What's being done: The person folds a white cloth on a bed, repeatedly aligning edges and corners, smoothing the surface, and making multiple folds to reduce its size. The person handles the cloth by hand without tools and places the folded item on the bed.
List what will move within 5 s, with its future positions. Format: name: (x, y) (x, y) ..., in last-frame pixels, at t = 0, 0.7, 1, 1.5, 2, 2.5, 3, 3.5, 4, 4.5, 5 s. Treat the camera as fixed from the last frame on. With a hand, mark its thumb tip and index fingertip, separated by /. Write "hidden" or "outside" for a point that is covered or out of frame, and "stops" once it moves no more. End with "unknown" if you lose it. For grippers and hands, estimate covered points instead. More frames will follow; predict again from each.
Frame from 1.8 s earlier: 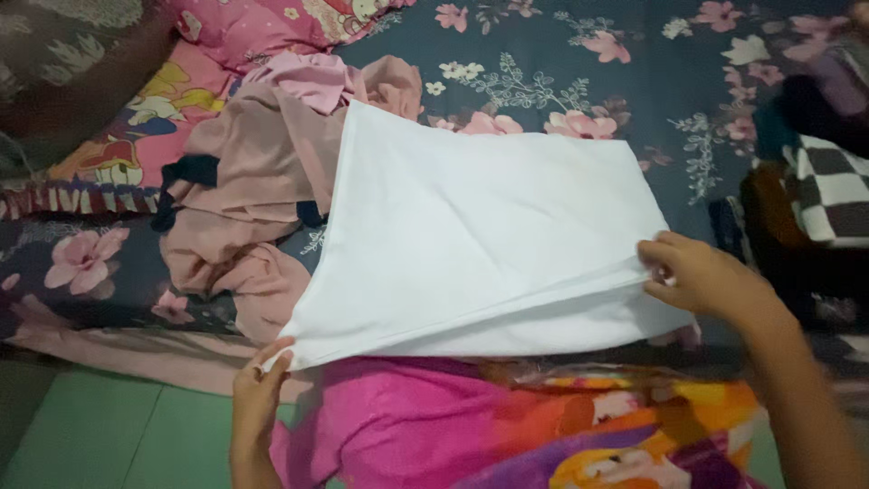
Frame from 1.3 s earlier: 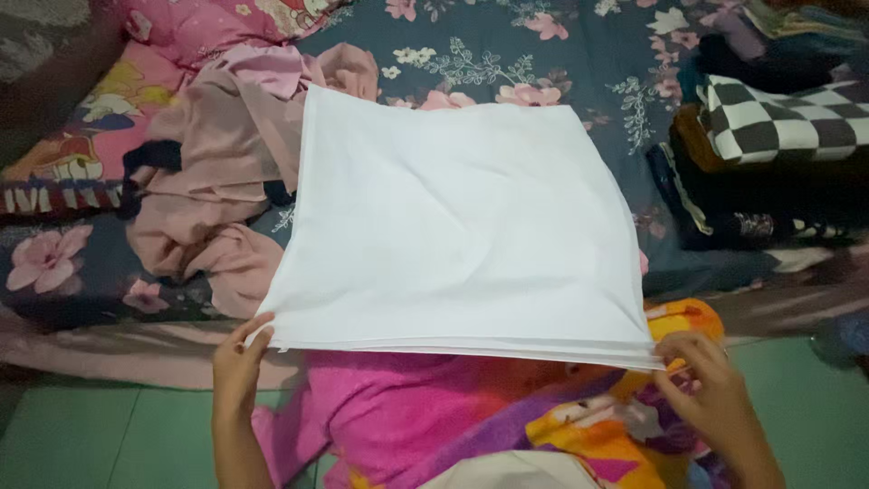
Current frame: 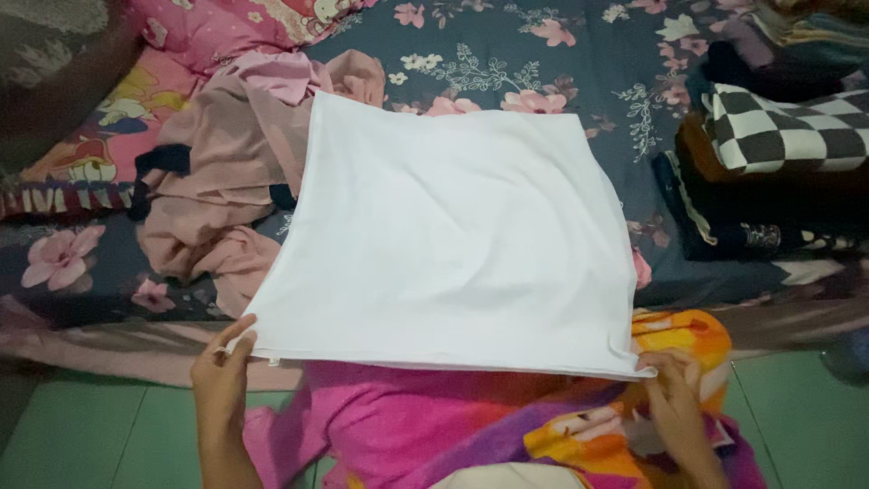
white cloth: (455, 242) (457, 243) (452, 244) (461, 254) (467, 252) (465, 249) (461, 246) (468, 247) (457, 233) (460, 228) (473, 233)
left hand: (252, 335)/(251, 320) (252, 341)/(250, 329) (267, 350)/(264, 334) (284, 363)/(296, 338) (285, 364)/(293, 348) (277, 363)/(284, 347) (271, 360)/(276, 341) (271, 360)/(278, 340) (293, 349)/(286, 335) (286, 344)/(258, 335) (333, 352)/(318, 341)
right hand: (644, 369)/(641, 361) (627, 378)/(643, 390) (638, 377)/(652, 371) (611, 173)/(619, 172) (567, 130)/(558, 140) (591, 118)/(581, 128) (611, 136)/(603, 145) (604, 122)/(606, 127) (631, 206)/(642, 195) (595, 324)/(624, 318) (342, 393)/(334, 349)

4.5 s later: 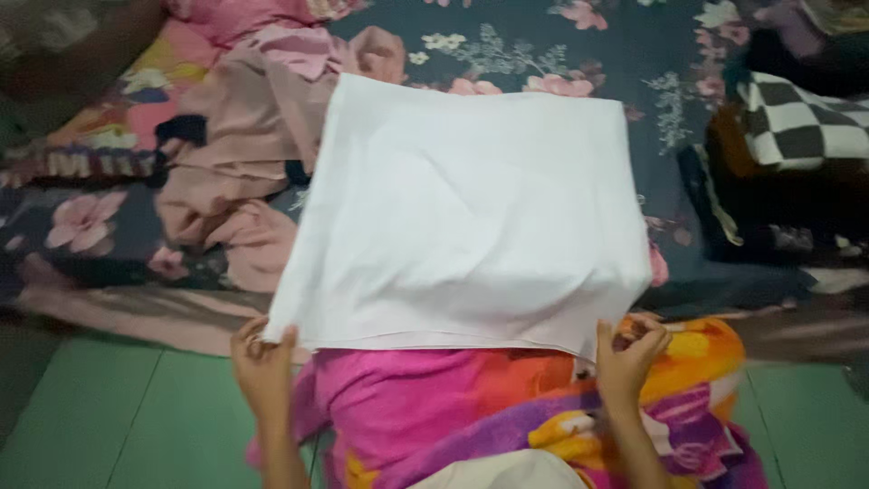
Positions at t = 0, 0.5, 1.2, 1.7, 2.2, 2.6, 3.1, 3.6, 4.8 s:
white cloth: (468, 220) (481, 226) (453, 209) (453, 204) (450, 201) (454, 202) (450, 201) stops
left hand: (291, 327)/(264, 316) (337, 338)/(322, 326) (351, 319)/(333, 306) (344, 312)/(342, 305) (347, 308)/(347, 302) (352, 305)/(351, 299) (351, 299)/(353, 292) (348, 299)/(350, 289) (323, 312)/(342, 294)
right hand: (601, 323)/(631, 318) (343, 378)/(336, 335) (358, 308)/(350, 303) (349, 310)/(343, 297) (355, 300)/(351, 291) (361, 297)/(360, 293) (364, 294)/(357, 286) (357, 291)/(353, 279) (346, 295)/(348, 280)

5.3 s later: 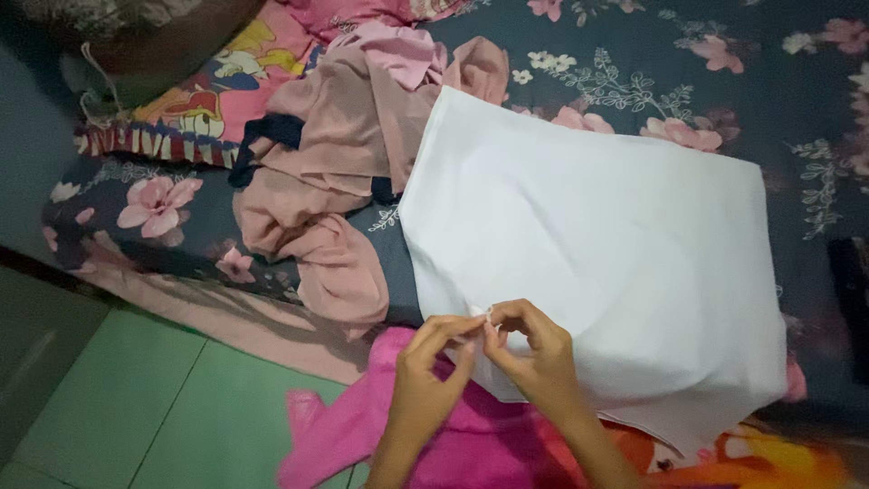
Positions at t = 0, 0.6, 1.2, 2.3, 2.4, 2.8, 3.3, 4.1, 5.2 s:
white cloth: (592, 265) (594, 257) (596, 264) (618, 264) (618, 268) (672, 281) (660, 281) (681, 271) (704, 280)
left hand: (473, 346)/(480, 319) (504, 328)/(502, 316) (523, 318)/(526, 303) (456, 267)/(457, 252) (451, 259)/(450, 248) (472, 260)/(476, 240) (476, 248)/(481, 239) (553, 244)/(544, 230) (436, 231)/(425, 236)
right hand: (483, 330)/(487, 318) (514, 323)/(510, 310) (537, 320)/(546, 303) (665, 286)/(655, 276) (711, 288)/(702, 278) outside outside (851, 322)/(850, 319) outside

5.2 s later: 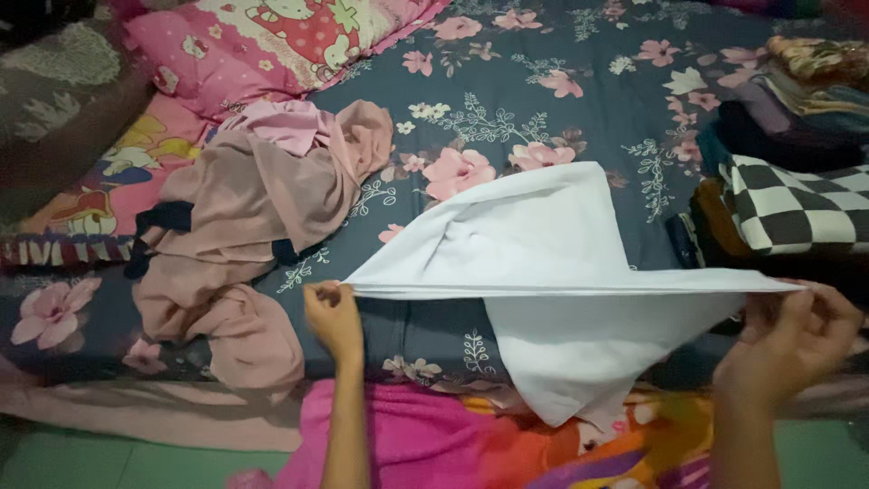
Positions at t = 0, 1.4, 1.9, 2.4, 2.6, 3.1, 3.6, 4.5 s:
white cloth: (557, 283) (518, 300) (516, 256) (472, 107) (481, 96) (509, 222) (524, 278) (515, 277)
left hand: (343, 284)/(334, 290) (209, 273)/(204, 258) (436, 167)/(450, 173) (449, 184)/(454, 186) (416, 184)/(419, 179) (294, 302)/(289, 290) (270, 376)/(269, 387) (313, 398)/(313, 380)
right hand: (802, 295)/(806, 288) (664, 226)/(659, 219) (581, 146)/(576, 147) (598, 4)/outside (672, 26)/(662, 15) (790, 253)/(794, 251) (799, 378)/(810, 371) (845, 374)/(825, 350)

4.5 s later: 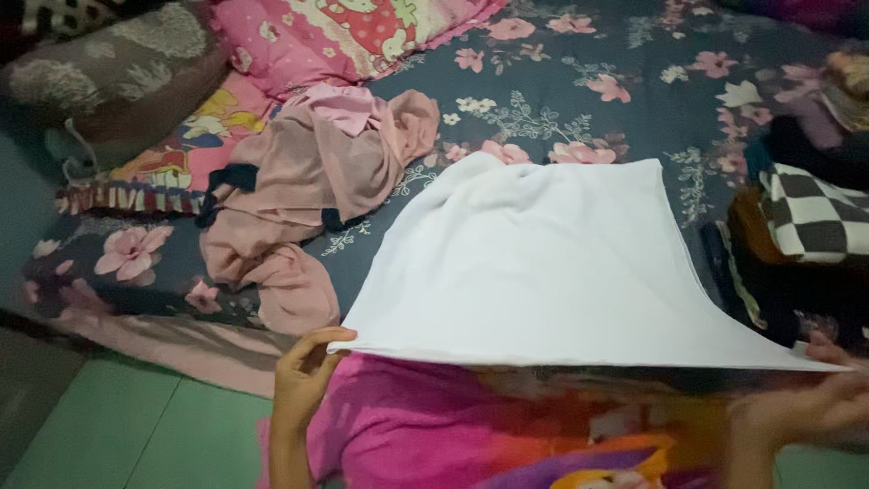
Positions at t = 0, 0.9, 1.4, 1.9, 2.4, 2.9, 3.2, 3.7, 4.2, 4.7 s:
white cloth: (532, 265) (531, 266) (531, 258) (531, 259) (532, 278) (508, 245) (498, 237) (506, 230) stops
left hand: (345, 351)/(346, 335) (342, 347)/(341, 325) (336, 338)/(336, 332) (329, 347)/(328, 336) (347, 363)/(345, 346) (459, 305)/(441, 288) (468, 297)/(465, 281) (494, 290)/(494, 276) (497, 295)/(494, 280) (495, 286)/(490, 279)
right hand: (842, 386)/(826, 363) (834, 363)/(807, 347) (825, 372)/(803, 353) (809, 381)/(798, 364) (795, 329)/(779, 317) (476, 296)/(471, 304) (483, 290)/(477, 293) (504, 283)/(505, 270) stops

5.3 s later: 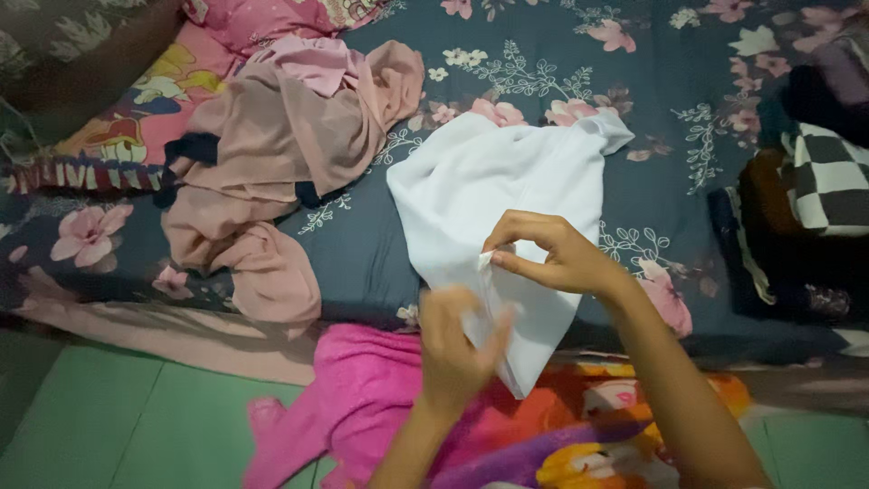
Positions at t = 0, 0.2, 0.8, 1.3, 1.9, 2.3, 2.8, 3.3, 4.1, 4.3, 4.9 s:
white cloth: (496, 211) (495, 211) (495, 220) (500, 225) (478, 229) (382, 230) (316, 154) (603, 231) (550, 259) (557, 262) (603, 241)
left hand: (508, 320)/(483, 306) (537, 425)/(522, 392) (511, 401)/(509, 374) (514, 401)/(515, 375) (382, 322)/(351, 299) (217, 281)/(184, 228) (13, 101)/(50, 65) (553, 223)/(517, 198) (473, 229)/(437, 212) (488, 217)/(448, 199) (600, 222)/(640, 163)
right hand: (495, 262)/(490, 255) (496, 262)/(493, 259) (505, 265)/(498, 259) (525, 241)/(519, 236) (574, 157)/(577, 151) (482, 40)/(478, 25) outside outside (649, 230)/(667, 215) (635, 241)/(688, 216) (700, 153)/(688, 134)

